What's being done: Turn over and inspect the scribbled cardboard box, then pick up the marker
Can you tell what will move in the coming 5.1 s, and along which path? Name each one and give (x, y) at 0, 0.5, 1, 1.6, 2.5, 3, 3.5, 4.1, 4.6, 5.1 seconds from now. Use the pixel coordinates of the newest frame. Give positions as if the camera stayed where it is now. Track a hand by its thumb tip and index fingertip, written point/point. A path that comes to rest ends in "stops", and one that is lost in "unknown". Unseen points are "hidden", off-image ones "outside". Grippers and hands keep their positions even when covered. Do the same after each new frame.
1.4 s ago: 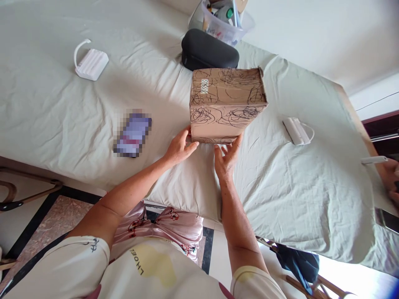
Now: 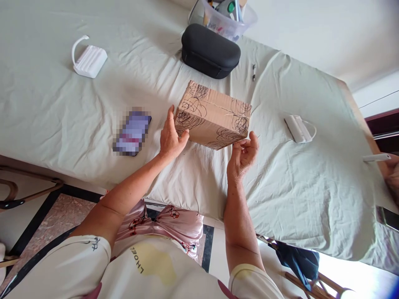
scribbled cardboard box: (213, 115) (217, 115) (215, 115) (205, 109) (208, 106) (209, 104) (212, 111) stops
left hand: (190, 128)/(175, 106) (206, 137)/(199, 115) (207, 139)/(211, 121) (211, 147)/(211, 120) (198, 135)/(201, 113) (188, 136)/(188, 116) (202, 138)/(188, 114) (201, 137)/(189, 130) (197, 132)/(191, 106) (198, 132)/(208, 108)
right hand: (236, 144)/(248, 130) (218, 146)/(229, 130) (220, 144)/(233, 128) (205, 156)/(205, 141) (208, 147)/(214, 133) (200, 149)/(206, 143) (205, 147)/(208, 151) (207, 146)/(208, 150) stops

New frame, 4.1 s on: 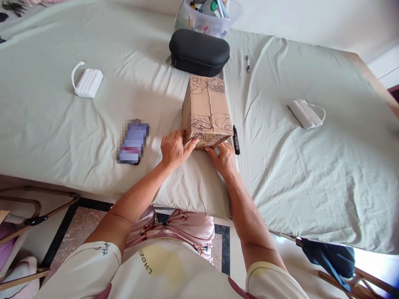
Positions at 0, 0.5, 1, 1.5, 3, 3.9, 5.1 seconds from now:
black marker: (236, 140) (236, 140) (236, 140) (236, 140) (234, 142) (230, 147) (206, 154)
left hand: (197, 138)/(186, 132) (193, 134)/(183, 110) (194, 134)/(199, 110) (194, 128)/(195, 112) (194, 134)/(195, 113) (194, 136)/(192, 112) (198, 138)/(194, 112)
right hand: (206, 146)/(209, 149) (206, 145)/(209, 147) (207, 145)/(209, 146) (209, 146)/(208, 146) (229, 144)/(227, 139) (231, 145)/(227, 140) (200, 157)/(198, 152)

